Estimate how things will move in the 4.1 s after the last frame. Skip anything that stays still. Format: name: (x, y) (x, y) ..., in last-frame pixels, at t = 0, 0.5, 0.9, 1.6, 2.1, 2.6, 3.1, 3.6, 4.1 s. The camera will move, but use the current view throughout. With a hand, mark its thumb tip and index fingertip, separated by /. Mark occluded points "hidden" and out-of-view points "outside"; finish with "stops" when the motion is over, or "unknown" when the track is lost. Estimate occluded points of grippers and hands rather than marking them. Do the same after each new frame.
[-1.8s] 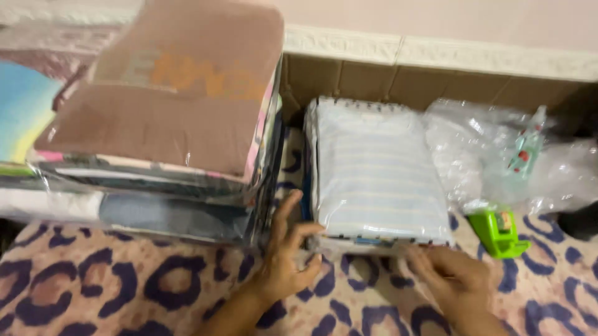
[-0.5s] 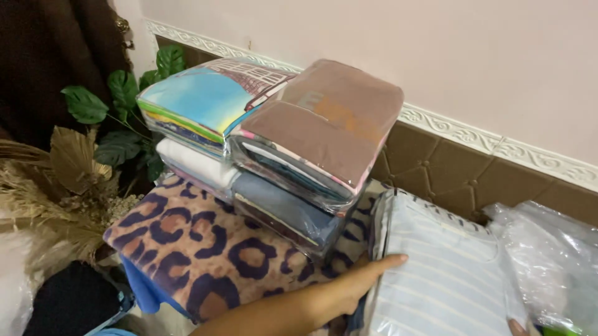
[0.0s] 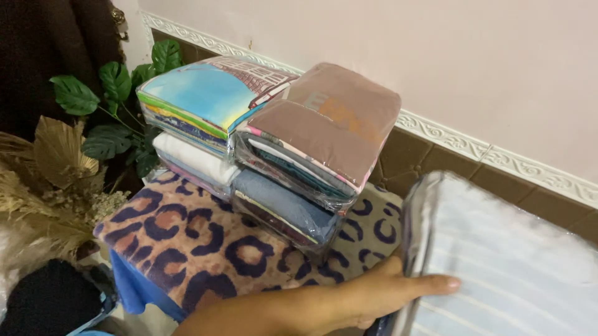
bagged clothes bundle with pale blue striped top: (500, 275) (368, 109) (239, 75) (224, 65) (225, 64) (229, 63) (237, 63) (238, 67) hidden
left hand: (451, 282)/(425, 249) (281, 32)/(289, 42) (188, 18)/(190, 25) (134, 2)/(150, 12) (177, 49)/(143, 34) (187, 49)/(148, 39) (184, 61)/(149, 53) (185, 90)/(170, 80) (445, 289)/(435, 250)

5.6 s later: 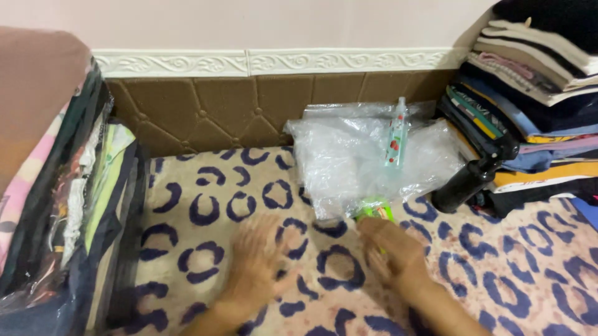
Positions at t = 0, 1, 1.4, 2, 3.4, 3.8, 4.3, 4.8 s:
pile of clear plastic bags: (369, 163) (370, 147) (369, 142) (373, 142) (332, 148) (184, 204) (161, 222) (153, 223)
small mint spray bottle with cherry print: (396, 142) (420, 183) (406, 156) (411, 162) (384, 163) (256, 156) (229, 172) (233, 164)
left hand: (298, 268)/(295, 228) (343, 175)/(348, 153) (336, 165)/(347, 146) (329, 145)/(293, 148) (281, 162)/(268, 159) (184, 296)/(179, 295) (162, 305)/(164, 307) (156, 292)/(116, 260)
right hand: (362, 247)/(357, 229) (404, 195)/(417, 178) (393, 168)/(412, 156) (397, 168)/(419, 162) (367, 172)/(379, 158) (253, 179)/(255, 139) (223, 191)/(220, 166) (229, 187)/(231, 163)

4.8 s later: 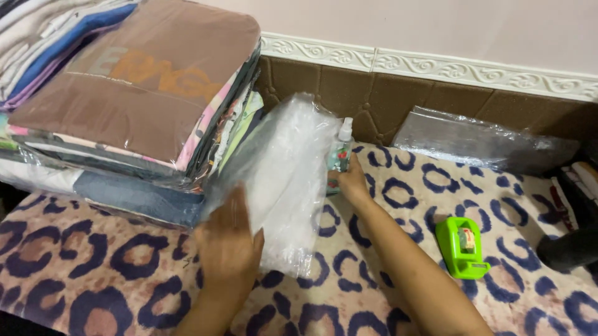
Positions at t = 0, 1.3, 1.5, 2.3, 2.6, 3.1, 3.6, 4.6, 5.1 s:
small mint spray bottle with cherry print: (340, 157) (355, 137) (351, 138) (299, 120) (315, 111) (496, 163) (509, 181) (288, 122) (286, 120)
single flat clear plastic bag: (484, 142) (484, 142) (484, 142) (484, 142) (484, 142) (484, 142) (506, 158) hidden hidden
left hand: (263, 236)/(248, 199) (314, 201)/(294, 163) (315, 200)/(295, 165) (305, 229)/(280, 186) (307, 230)/(280, 186) (412, 172)/(434, 125) (451, 137)/(450, 137) (280, 213)/(266, 169) (284, 235)/(269, 201)
right hand: (332, 175)/(338, 155) (340, 152)/(353, 138) (337, 153)/(352, 139) (289, 140)/(303, 131) (305, 131)/(317, 118) (474, 181)/(488, 163) (487, 197)/(504, 185) (283, 140)/(296, 128) (275, 137)/(295, 139)

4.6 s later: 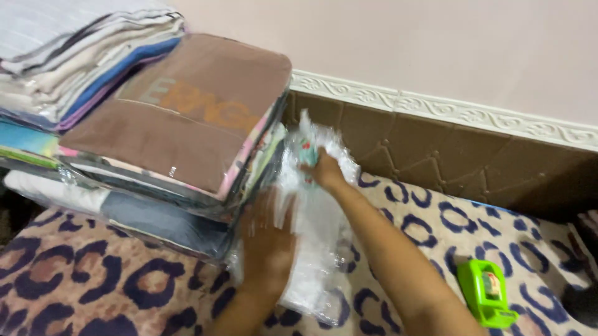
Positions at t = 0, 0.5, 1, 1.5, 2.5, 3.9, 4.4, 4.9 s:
small mint spray bottle with cherry print: (307, 151) (304, 149) (317, 172) stops
green tape dispenser: (487, 292) (487, 292) (487, 292) (523, 290) (579, 254) stops
left hand: (298, 241)/(290, 196) (299, 263)/(286, 227) (312, 260)/(301, 218) (335, 273)/(341, 260) (400, 288)/(369, 248) (386, 288)/(368, 245) (379, 291)/(358, 251) (406, 303)/(393, 258)
right hand: (302, 168)/(314, 157) (293, 165)/(312, 167) (447, 236)/(458, 210) (507, 288)/(528, 257) (484, 290)/(489, 266) (494, 297)/(500, 273) (495, 304)/(501, 281) outside

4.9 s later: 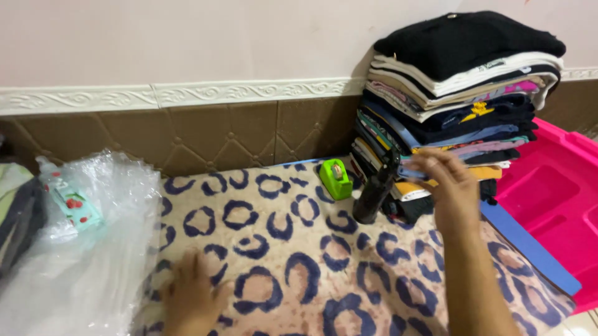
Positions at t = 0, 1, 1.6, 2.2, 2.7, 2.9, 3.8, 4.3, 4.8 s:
black spray bottle: (376, 191) (378, 173) stops
folded clothes stack topped by black cardigan: (462, 67) (462, 67) (462, 67) (462, 67) (462, 67) (457, 64) (463, 73) (460, 80) (454, 82)
left hand: (231, 285)/(205, 252) (342, 228)/(342, 208) (364, 139)/(365, 135) (402, 122)/(407, 124) (404, 95)/(403, 110) (419, 57)/(409, 88) (400, 52)/(398, 76) (403, 52)/(394, 66) (406, 57)/(398, 75)
right hand: (423, 165)/(419, 156) (371, 178)/(389, 162) (469, 123)/(464, 124) (469, 113)/(462, 115) (474, 116)/(465, 111) (467, 125)/(455, 128) (531, 88)/(504, 115) (524, 79)/(508, 87) (532, 78)/(513, 79)

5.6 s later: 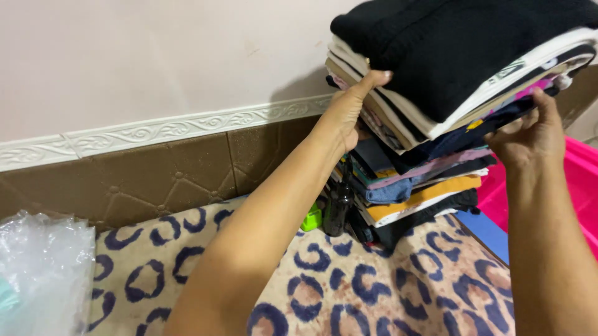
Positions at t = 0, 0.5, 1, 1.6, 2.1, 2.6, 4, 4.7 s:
folded clothes stack topped by black cardigan: (462, 65) (501, 192) (387, 315) (360, 327) outside outside outside (363, 320)
left hand: (383, 77)/(385, 85) outside/(434, 274) outside (242, 299)/(234, 288) (319, 256)/(331, 238) (286, 310)/(282, 288) (301, 242)/(255, 230) (271, 284)/(265, 271)
right hand: (534, 94)/(525, 86) outside (477, 311)/(457, 299) (476, 335)/(430, 316) outside/(448, 330) (440, 303)/(434, 298) outside/(354, 311) (423, 248)/(408, 242)

